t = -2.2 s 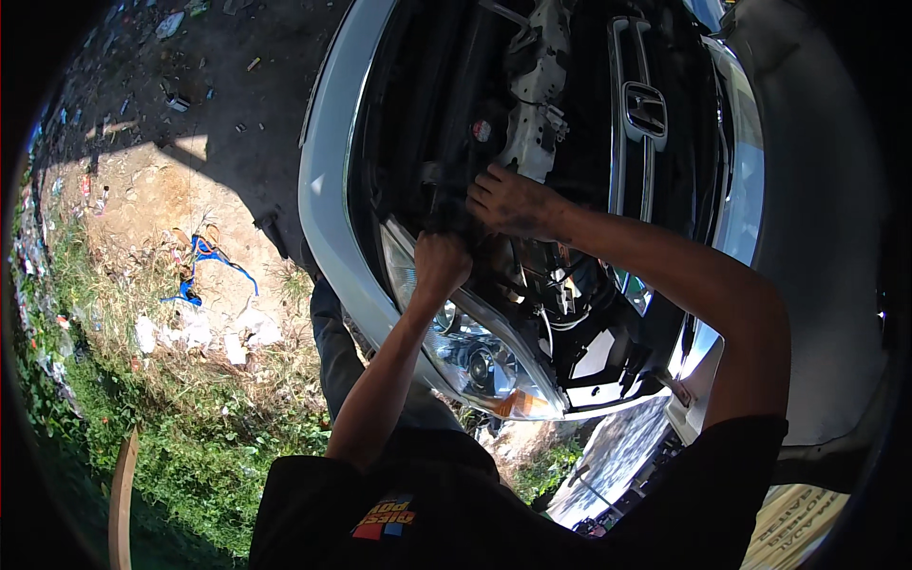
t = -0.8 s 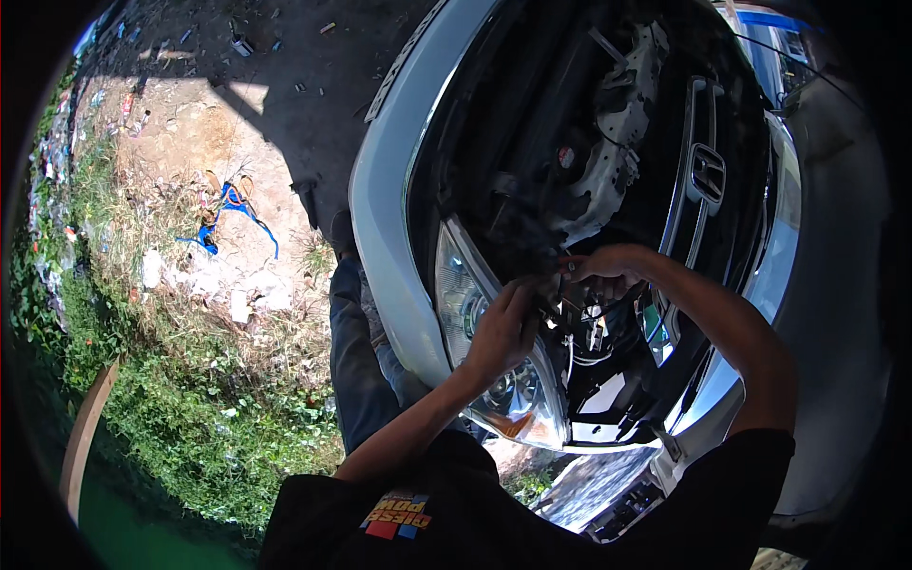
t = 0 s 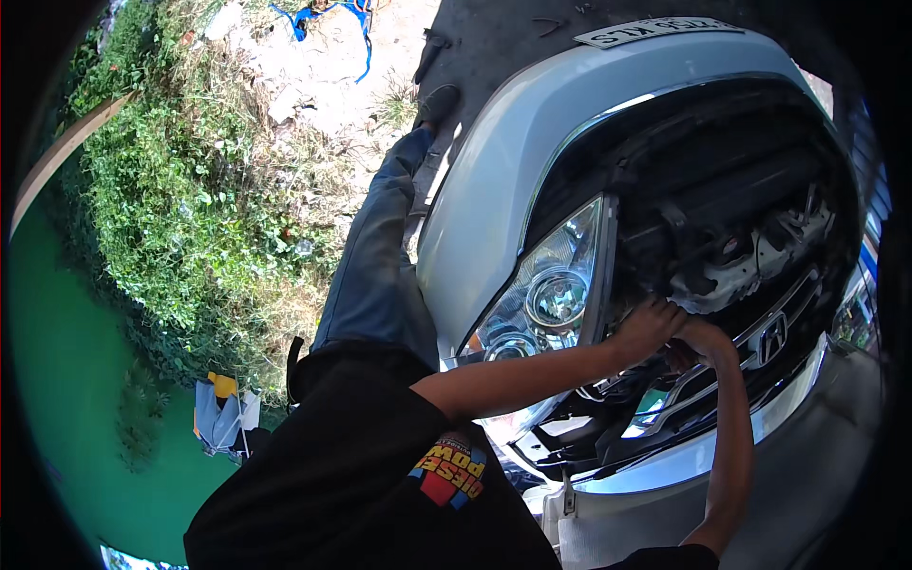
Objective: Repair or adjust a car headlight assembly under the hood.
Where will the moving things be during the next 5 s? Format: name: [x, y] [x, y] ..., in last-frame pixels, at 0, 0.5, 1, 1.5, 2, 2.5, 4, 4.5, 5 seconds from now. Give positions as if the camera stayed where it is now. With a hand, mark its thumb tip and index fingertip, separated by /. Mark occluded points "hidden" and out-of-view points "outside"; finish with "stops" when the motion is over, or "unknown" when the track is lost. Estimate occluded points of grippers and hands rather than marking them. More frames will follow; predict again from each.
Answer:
red-handled pliers: hidden hidden [670, 306] [666, 325] [643, 334] [628, 329] [663, 324] [651, 329] [655, 330]
left hand: [667, 340]/[680, 313] [671, 329]/[678, 313] [626, 358]/[649, 330] [495, 204]/[493, 178] [553, 266]/[575, 243] [547, 276]/[579, 258] [528, 222]/[538, 192] [520, 215]/[528, 187] [492, 201]/[496, 180]
right hand: [664, 335]/[666, 343] [675, 342]/[687, 316] [683, 322]/[690, 317] [670, 341]/[677, 341] [635, 359]/[650, 362] [633, 343]/[633, 369] [655, 340]/[655, 344] [663, 340]/[648, 343] [647, 352]/[662, 323]

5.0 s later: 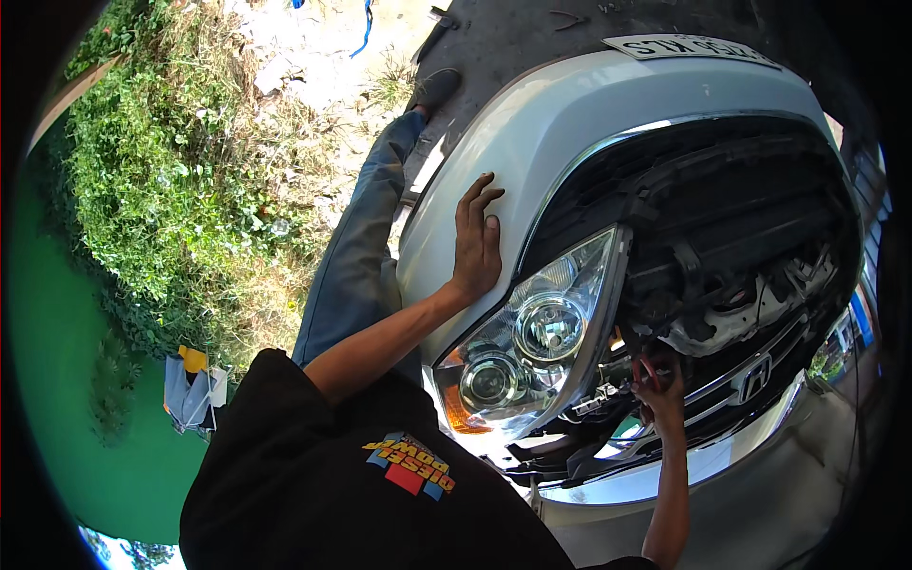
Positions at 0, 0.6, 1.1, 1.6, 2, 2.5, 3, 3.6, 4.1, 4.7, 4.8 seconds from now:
red-handled pliers: [644, 366] hidden hidden [626, 365] [632, 356] [635, 353] [637, 355] [645, 349] hidden hidden hidden
left hand: [495, 216]/[501, 191] [513, 220]/[516, 204] [494, 218]/[504, 197] [359, 198]/[356, 189] [365, 202]/[363, 197] [363, 202]/[363, 197] [370, 205]/[364, 198] [551, 356]/[576, 355] [628, 389]/[674, 350] [650, 390]/[683, 352] [650, 390]/[684, 353]
right hand: [634, 389]/[652, 360] [640, 344]/[652, 320] [640, 369]/[650, 347] [635, 387]/[654, 353] [638, 388]/[654, 357] [630, 381]/[645, 366] [641, 369]/[654, 366] [637, 377]/[647, 373] [632, 379]/[636, 387] [652, 373]/[648, 385] [653, 373]/[647, 384]

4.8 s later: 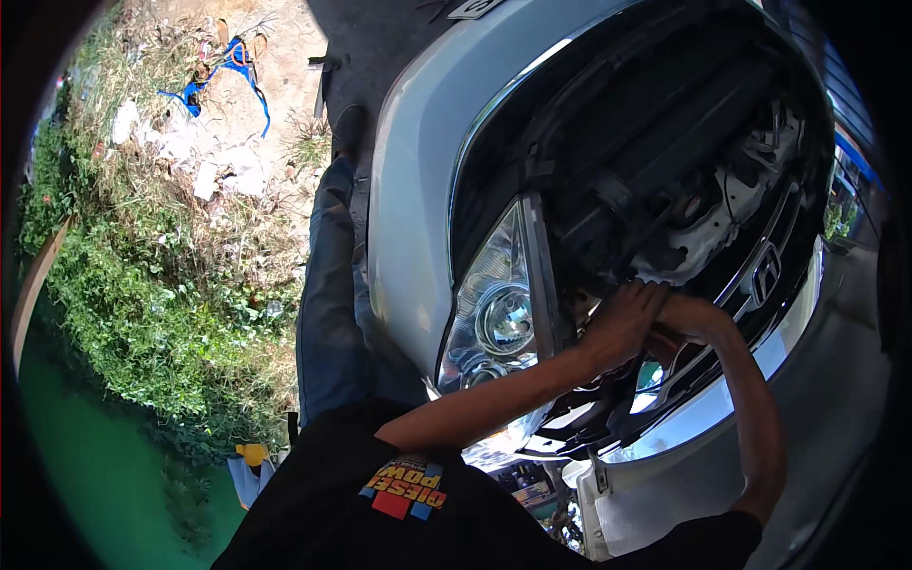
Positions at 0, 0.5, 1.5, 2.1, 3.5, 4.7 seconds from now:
left hand: [646, 332]/[664, 282] [646, 332]/[663, 284] [652, 319]/[662, 289] [662, 313]/[663, 297] [660, 316]/[664, 292] [618, 341]/[647, 316]
right hand: [638, 315]/[639, 327] [646, 333]/[658, 298] [646, 348]/[661, 337] [661, 321]/[670, 303] [668, 322]/[676, 301] [625, 352]/[638, 352]

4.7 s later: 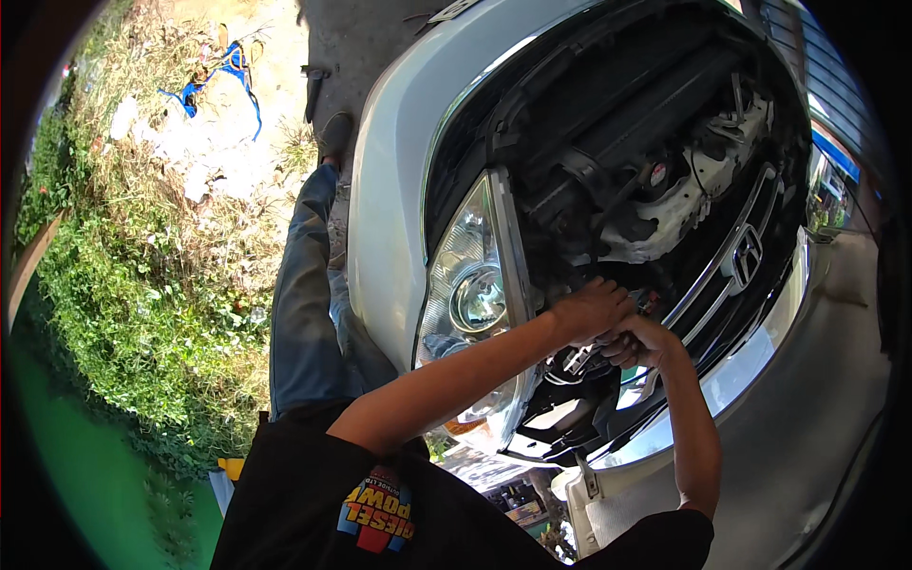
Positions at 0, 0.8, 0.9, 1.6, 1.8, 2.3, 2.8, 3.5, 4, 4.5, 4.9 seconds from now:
red-handled pliers: hidden hidden [596, 288] [600, 276] [607, 280] [605, 269] [568, 266] [501, 470] [261, 358] [96, 226] [86, 232]
left hand: [600, 328]/[629, 301] [593, 338]/[612, 303] [528, 352]/[548, 327] [318, 341]/[321, 337] [307, 324]/[309, 317] [344, 332]/[351, 325] [199, 350]/[201, 344] [228, 344]/[232, 336] [284, 372]/[307, 359] [104, 209]/[106, 213] [90, 239]/[88, 244]
right hand: [608, 338]/[621, 337] [606, 314]/[627, 282] [614, 311]/[629, 275] [594, 281]/[618, 271] [597, 288]/[618, 278] [617, 269]/[626, 252] [574, 281]/[576, 269] [523, 465]/[521, 456] [268, 400]/[288, 369] [395, 347]/[391, 336] [403, 334]/[396, 332]

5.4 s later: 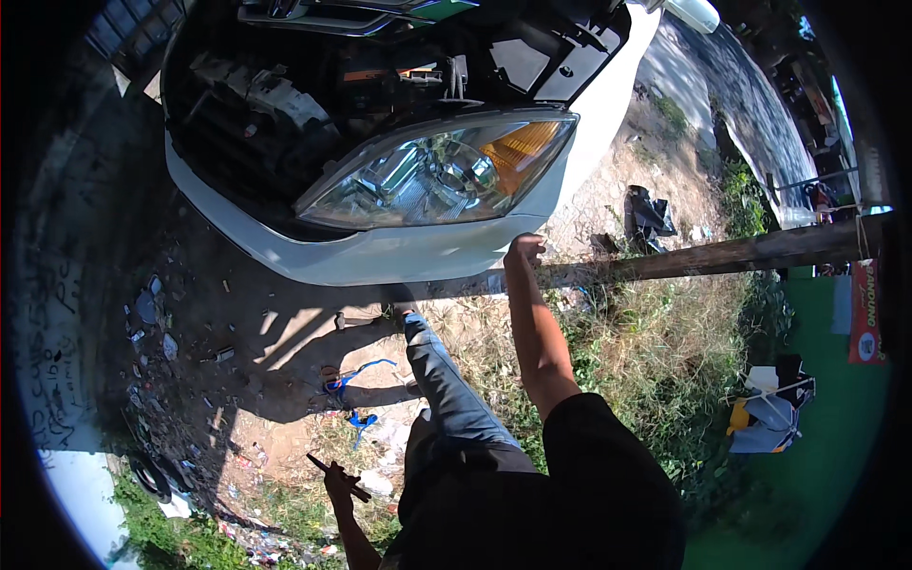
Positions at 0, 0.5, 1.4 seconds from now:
red-handled pliers: [338, 477] [305, 459] [250, 422]
left hand: [338, 465]/[342, 468] [393, 483]/[388, 483] [245, 407]/[256, 415]
right hand: [543, 236]/[548, 243] [497, 393]/[500, 390] [311, 239]/[309, 235]

